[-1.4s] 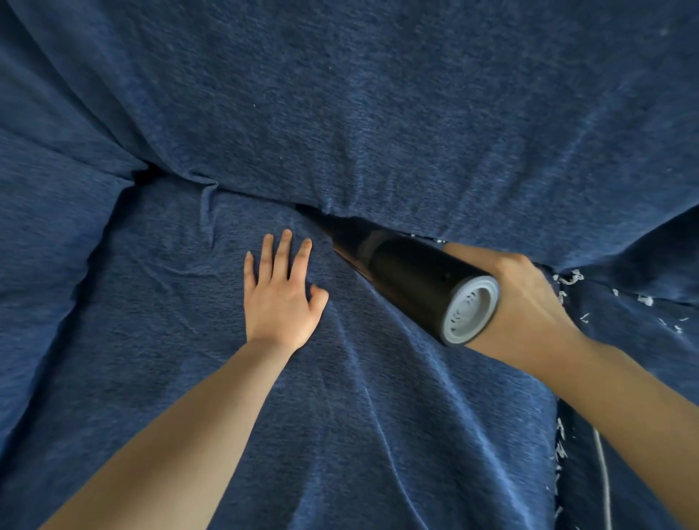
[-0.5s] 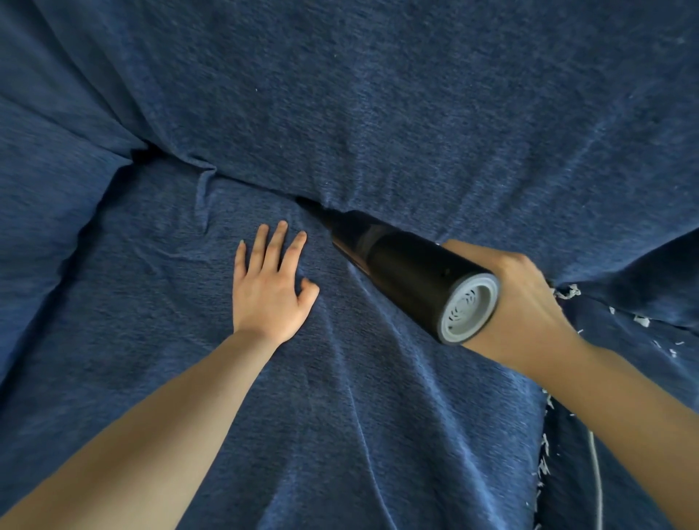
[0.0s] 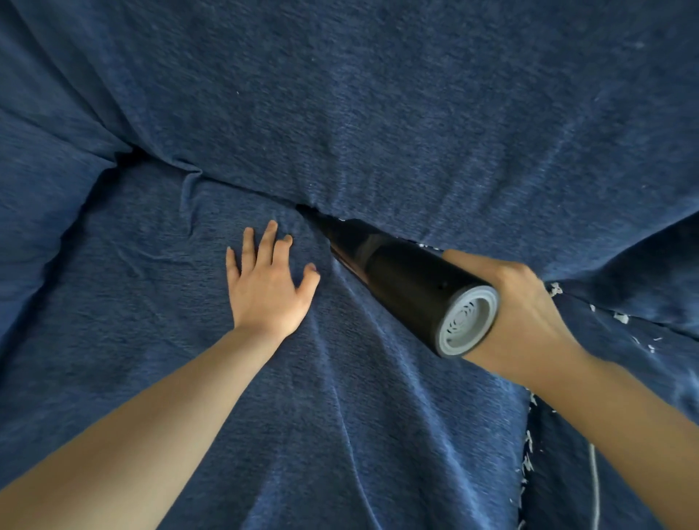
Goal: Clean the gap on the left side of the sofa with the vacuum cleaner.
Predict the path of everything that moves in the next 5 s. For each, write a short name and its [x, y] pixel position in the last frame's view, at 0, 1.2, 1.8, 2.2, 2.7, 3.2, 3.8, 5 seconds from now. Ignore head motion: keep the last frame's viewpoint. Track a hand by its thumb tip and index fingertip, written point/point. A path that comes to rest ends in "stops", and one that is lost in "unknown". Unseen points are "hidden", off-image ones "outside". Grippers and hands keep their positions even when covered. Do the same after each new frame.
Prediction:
black handheld vacuum cleaner: [413, 283] [465, 303] [498, 318] [509, 324] [516, 338] [537, 362] [557, 342] [693, 423]
left hand: [307, 265]/[285, 235] [318, 281]/[296, 238] [317, 282]/[296, 240] [317, 281]/[296, 241] [331, 277]/[310, 237] [375, 287]/[343, 246] [363, 292]/[344, 250] [391, 305]/[365, 264]
right hand: [439, 324]/[459, 302] [493, 342]/[515, 328] [527, 357]/[554, 345] [545, 364]/[553, 338] [557, 370]/[577, 357] [588, 398]/[596, 384] [601, 395]/[595, 361] [669, 439]/[694, 429]

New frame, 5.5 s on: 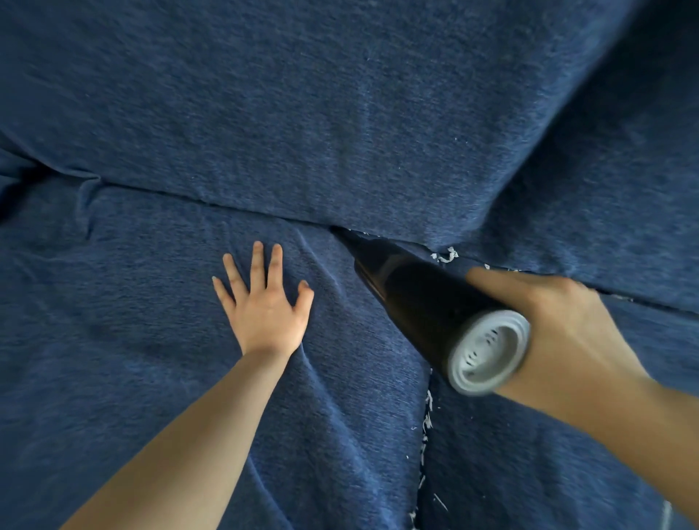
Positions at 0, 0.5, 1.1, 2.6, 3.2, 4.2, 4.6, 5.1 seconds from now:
black handheld vacuum cleaner: [433, 313] [483, 320] [491, 322] [537, 341] [580, 376] [640, 391] [679, 367] outside
left hand: [303, 281]/[275, 248] [302, 284]/[273, 250] [302, 284]/[273, 248] [338, 300]/[322, 269] [363, 329]/[332, 293] [366, 338]/[336, 299] [380, 359]/[340, 307] [382, 364]/[341, 310]
right hand: [463, 350]/[493, 328] [510, 365]/[528, 336] [528, 362]/[544, 335] [552, 380]/[584, 365] [596, 417]/[647, 410] [597, 432]/[649, 450] [621, 357]/[638, 415] [679, 384]/[689, 459]

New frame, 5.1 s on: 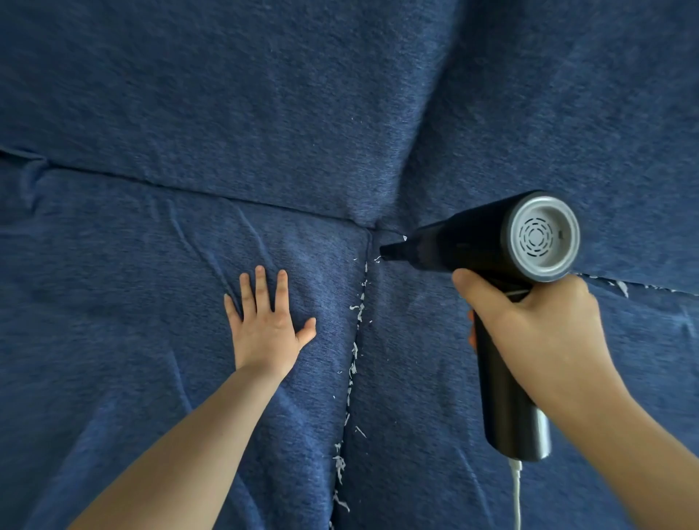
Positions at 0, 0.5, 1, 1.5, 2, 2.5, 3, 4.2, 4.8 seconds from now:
black handheld vacuum cleaner: [497, 266] [454, 265] [473, 278] [474, 283] [448, 281] [482, 277] [462, 274] [443, 285] [444, 311]
left hand: [313, 320]/[277, 275] [313, 318]/[278, 272] [310, 319]/[277, 275] [308, 324]/[278, 281] [306, 330]/[278, 287] [307, 326]/[278, 281] [324, 333]/[317, 285] [325, 351]/[325, 313] [324, 355]/[325, 316]
right hand: [461, 266]/[479, 323] [420, 270]/[442, 316] [437, 287]/[456, 342] [436, 292]/[451, 340] [414, 295]/[429, 339] [441, 285]/[455, 337] [423, 285]/[441, 334] [409, 293]/[423, 335] [411, 317]/[420, 360]

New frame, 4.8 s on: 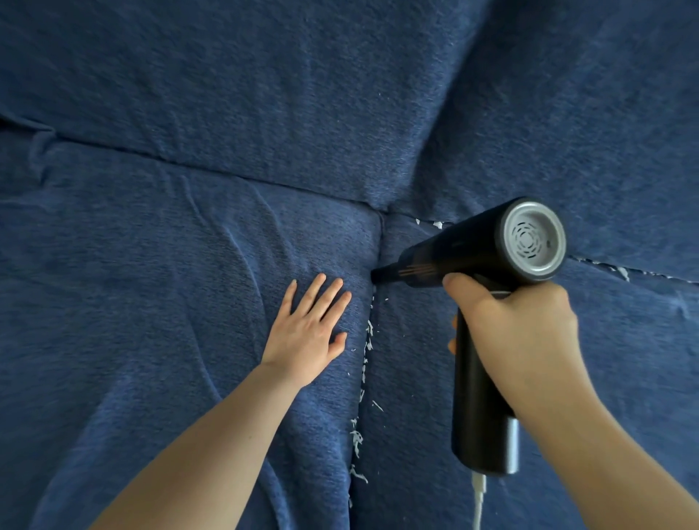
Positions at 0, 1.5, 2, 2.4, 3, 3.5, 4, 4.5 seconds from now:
black handheld vacuum cleaner: [484, 270] [502, 322] [510, 333] [552, 333] [523, 361] [533, 449] [478, 389] [484, 381]
left hand: [341, 332]/[340, 295] [325, 349]/[330, 312] [326, 349]/[330, 310] [323, 349]/[331, 309] [325, 354]/[329, 315] [315, 383]/[320, 340] stops
right hand: [450, 278]/[459, 319] [449, 324]/[469, 351] [457, 348]/[475, 386] [496, 340]/[515, 396] [475, 375]/[495, 408] [485, 476]/[509, 520] [436, 395]/[446, 412] [430, 395]/[452, 404]

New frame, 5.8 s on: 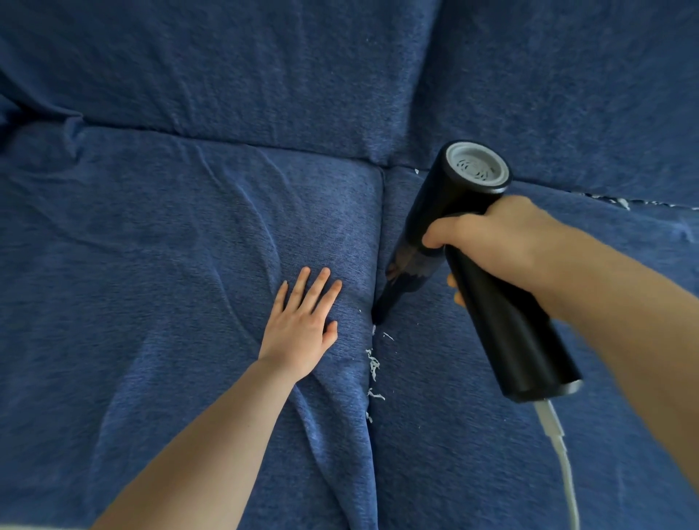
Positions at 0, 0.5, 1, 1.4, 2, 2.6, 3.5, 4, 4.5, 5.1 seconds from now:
black handheld vacuum cleaner: [461, 222] [465, 223] [463, 244] [464, 267] [488, 228] [486, 295] [496, 331] [537, 450] [573, 510] outside
left hand: [331, 321]/[333, 282] [341, 337]/[332, 282] [342, 336]/[334, 280] [341, 338]/[333, 281] [340, 339]/[332, 283] [339, 336]/[334, 287] [337, 354]/[331, 305] [338, 351]/[337, 307] [351, 363]/[343, 315] [347, 388]/[341, 330]
right hand: [417, 242]/[444, 255] [423, 246]/[448, 259] [423, 267]/[452, 282] [417, 285]/[447, 300] [437, 248]/[462, 273] [435, 320]/[461, 341] [440, 354]/[464, 382] [485, 473]/outside outside outside

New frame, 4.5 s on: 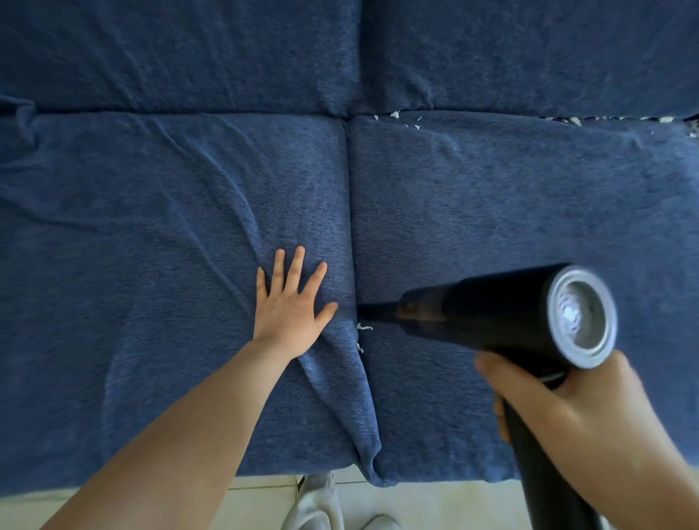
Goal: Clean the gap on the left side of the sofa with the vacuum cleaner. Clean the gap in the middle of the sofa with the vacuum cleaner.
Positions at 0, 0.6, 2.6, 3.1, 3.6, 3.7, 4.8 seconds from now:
black handheld vacuum cleaner: [519, 334] [513, 367] hidden hidden [539, 93] [541, 76] [549, 28]
left hand: [336, 299]/[322, 257] [335, 322]/[322, 271] unknown
right hand: [474, 363]/[494, 392] [469, 405]/[491, 434] unknown

